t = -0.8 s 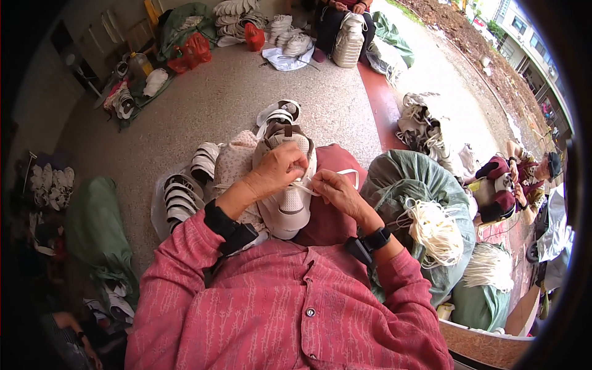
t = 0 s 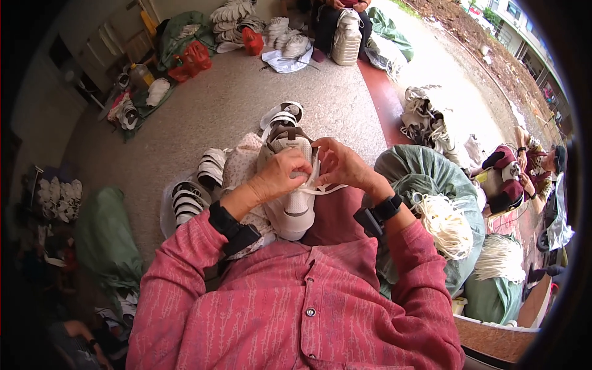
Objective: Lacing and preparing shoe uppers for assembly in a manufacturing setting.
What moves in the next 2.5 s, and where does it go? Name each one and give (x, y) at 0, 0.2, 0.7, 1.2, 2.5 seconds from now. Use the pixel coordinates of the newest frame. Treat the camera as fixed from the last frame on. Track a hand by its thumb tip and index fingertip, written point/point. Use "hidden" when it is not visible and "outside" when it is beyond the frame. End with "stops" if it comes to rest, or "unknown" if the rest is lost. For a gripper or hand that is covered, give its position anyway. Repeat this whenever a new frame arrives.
white shoelace: (313, 188) (311, 188) (308, 189) (262, 152) (289, 183)
left hand: (303, 177)/(307, 173) (305, 179)/(309, 174) (302, 173)/(301, 170) (152, 83)/(149, 82) (270, 180)/(264, 170)
right hand: (318, 184)/(314, 149) (317, 183)/(318, 157) (313, 169)/(317, 158) (318, 153)/(315, 157) (307, 135)/(303, 138)

